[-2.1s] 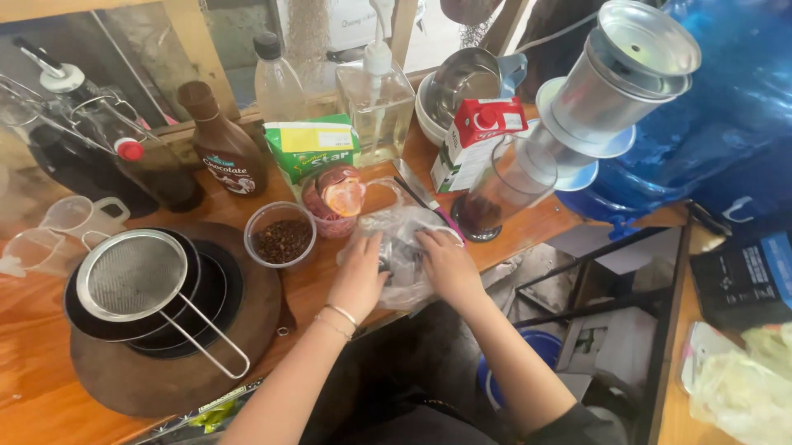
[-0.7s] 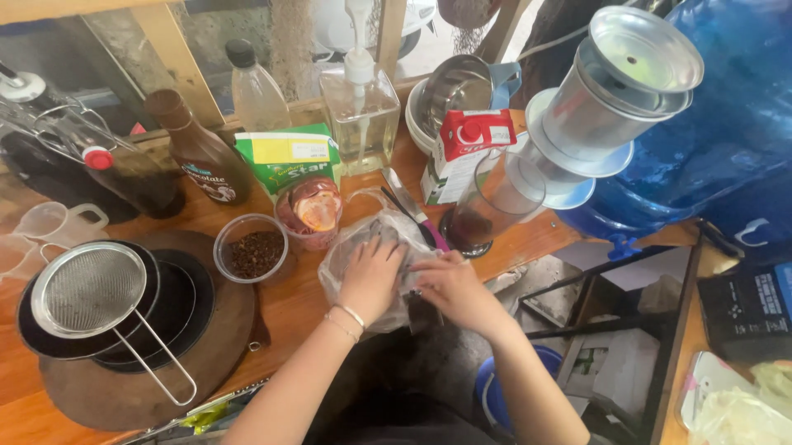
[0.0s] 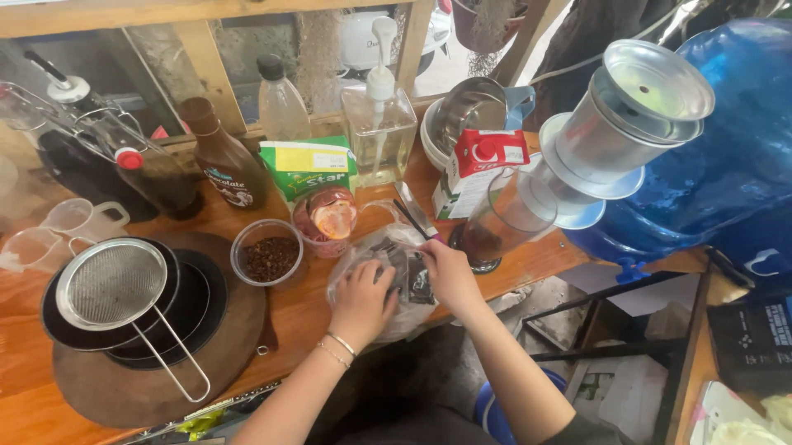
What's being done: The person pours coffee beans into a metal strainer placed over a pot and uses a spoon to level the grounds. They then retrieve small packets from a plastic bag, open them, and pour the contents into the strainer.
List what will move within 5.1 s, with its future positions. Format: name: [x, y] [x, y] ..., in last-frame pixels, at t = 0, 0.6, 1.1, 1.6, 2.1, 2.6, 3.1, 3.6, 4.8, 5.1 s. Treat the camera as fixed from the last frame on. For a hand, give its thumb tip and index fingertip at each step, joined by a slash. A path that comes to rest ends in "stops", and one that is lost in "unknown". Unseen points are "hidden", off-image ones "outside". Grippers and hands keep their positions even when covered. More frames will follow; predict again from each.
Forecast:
translucent plastic bag: [384, 278] [380, 287] [396, 278] [423, 263] [347, 297] [347, 297] [347, 297] [347, 297] [391, 274] [395, 273]
few small packets of brown leaves: [421, 279] [430, 283] [448, 258] [315, 304] [396, 280] outside [71, 397] [31, 377] stops
small zip packet of brown leaves: hidden hidden hidden hidden [376, 331] outside outside stops
left hand: [394, 295]/[393, 272] [390, 297]/[383, 284] [403, 244]/[389, 220] [358, 247]/[341, 244] [374, 340]/[366, 344] outside outside outside [374, 284]/[381, 280] [348, 276]/[363, 264]
right hand: [424, 256]/[418, 253] [422, 259]/[425, 256] [466, 242]/[465, 240] [298, 279]/[292, 254] [384, 245]/[383, 246] [272, 437]/[279, 429] [90, 376]/[96, 376] outside/[13, 308] [428, 285]/[431, 267] [404, 276]/[392, 264]

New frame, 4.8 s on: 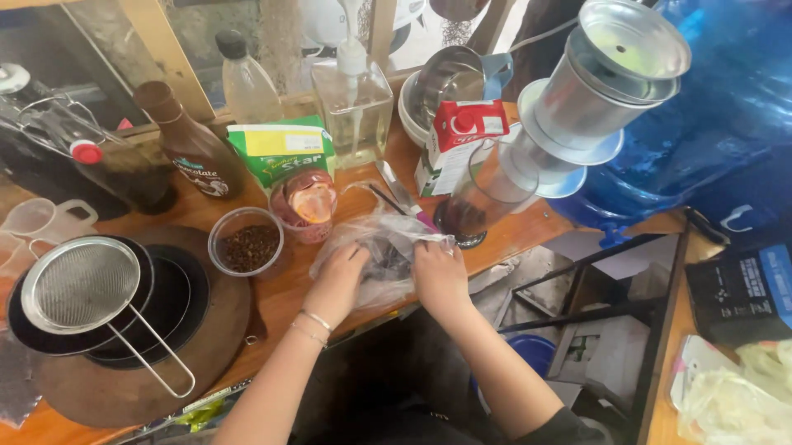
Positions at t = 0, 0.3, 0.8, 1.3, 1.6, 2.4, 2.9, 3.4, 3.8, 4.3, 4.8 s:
bunch of small clear packets: hidden hidden hidden hidden [377, 236] [415, 306] [428, 314] [429, 313] [436, 310] [444, 300] [422, 320]
left hand: [362, 268]/[368, 264] [334, 262]/[348, 249] [326, 258]/[340, 230] [352, 279]/[348, 258] [354, 277]/[348, 259] [388, 269]/[388, 242] [376, 267]/[364, 247] [400, 254]/[406, 241] [362, 234]/[362, 216] [413, 257]/[427, 251] [367, 241]/[365, 223]
right hand: [415, 265]/[418, 247] [391, 258]/[379, 247] [376, 275]/[366, 237] [374, 245]/[358, 243] [381, 231]/[375, 212] [404, 293]/[404, 243] [413, 305]/[420, 260] [418, 307]/[419, 266] [419, 290]/[416, 250] [450, 291]/[439, 279] [411, 306]/[409, 258]

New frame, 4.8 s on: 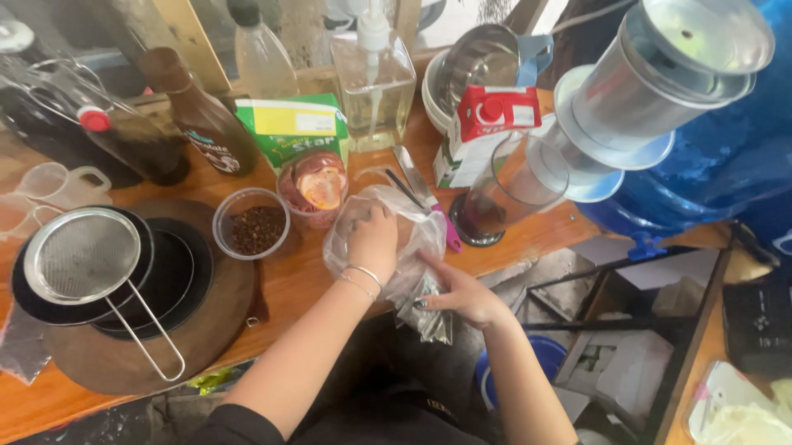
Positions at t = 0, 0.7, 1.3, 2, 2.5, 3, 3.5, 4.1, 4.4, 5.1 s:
bunch of small clear packets: [429, 316] [430, 266] [423, 246] [498, 264] [374, 327] [241, 396] [478, 384] [490, 352] [489, 309] [233, 389]
left hand: [381, 229]/[380, 210] [379, 229]/[390, 219] [377, 221]/[382, 209] [415, 291]/[407, 269] outside unknown
right hand: [419, 301]/[422, 251] [424, 255]/[422, 224] [422, 244]/[429, 230] [509, 262]/[496, 259] unknown

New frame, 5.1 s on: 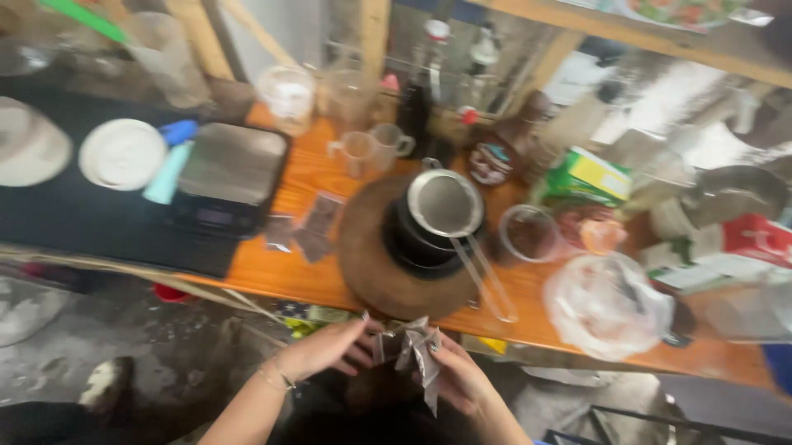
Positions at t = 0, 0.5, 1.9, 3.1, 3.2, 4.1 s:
bunch of small clear packets: [410, 350] [297, 223] [306, 212] stops
small zip packet of brown leaves: hidden hidden hidden [336, 318] [335, 318] [354, 295]
black digital kitchen scale: [228, 178] [228, 178] [228, 178] [203, 167] stops
left hand: [369, 326]/[385, 335] [247, 208]/[253, 194] [300, 244]/[301, 211] [257, 208]/[263, 199] [255, 206]/[263, 199] [318, 249]/[335, 235]
right hand: [431, 350]/[414, 330] [309, 222]/[326, 204] [317, 229]/[318, 193] [349, 310]/[343, 313] [349, 310]/[343, 312] [368, 295]/[361, 291]

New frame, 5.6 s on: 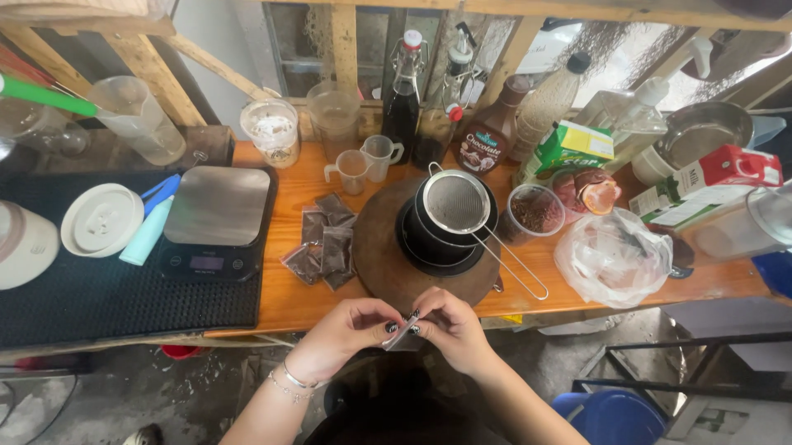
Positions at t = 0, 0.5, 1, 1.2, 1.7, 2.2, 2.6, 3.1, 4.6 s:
small zip packet of brown leaves: [401, 331] [415, 312] [419, 328] [417, 325] [405, 314] [415, 328] [417, 333] [423, 338] [505, 208]
left hand: [400, 330]/[406, 329] [393, 314]/[370, 293] [418, 338]/[419, 342] [417, 327]/[418, 336] [402, 316]/[408, 327] [408, 336]/[398, 347] [403, 337]/[392, 350] [417, 346]/[408, 356] [382, 374]/[383, 372]
right hand: [414, 328]/[421, 320] [435, 320]/[437, 328] [432, 344]/[442, 350] [431, 340]/[438, 346] [417, 339]/[418, 334] [422, 333]/[438, 346] [431, 341]/[439, 347] [410, 362]/[416, 325] [494, 223]/[485, 192]

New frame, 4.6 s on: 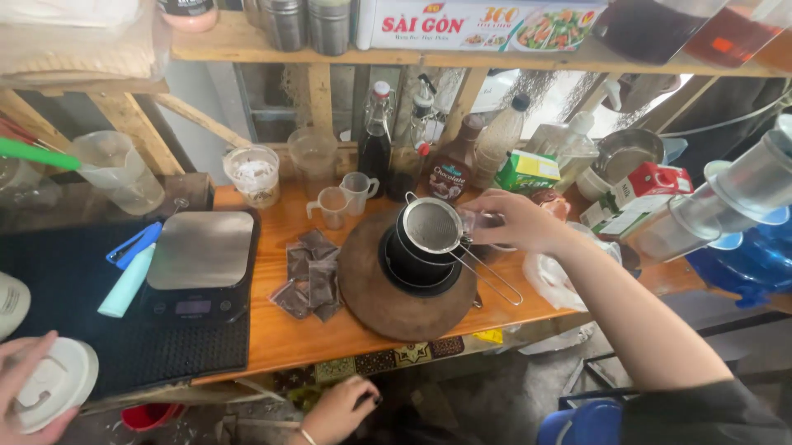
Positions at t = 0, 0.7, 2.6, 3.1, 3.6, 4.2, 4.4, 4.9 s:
small zip packet of brown leaves: hidden hidden hidden hidden hidden hidden [298, 257] [354, 309]
left hand: [377, 399]/[377, 398] [361, 423]/[360, 412] outside [309, 271]/[318, 247] [296, 260]/[322, 247] [286, 255]/[302, 246] [273, 256]/[294, 242] [360, 332]/[355, 308]
right hand: [468, 238]/[457, 211] [438, 213]/[444, 214] unknown

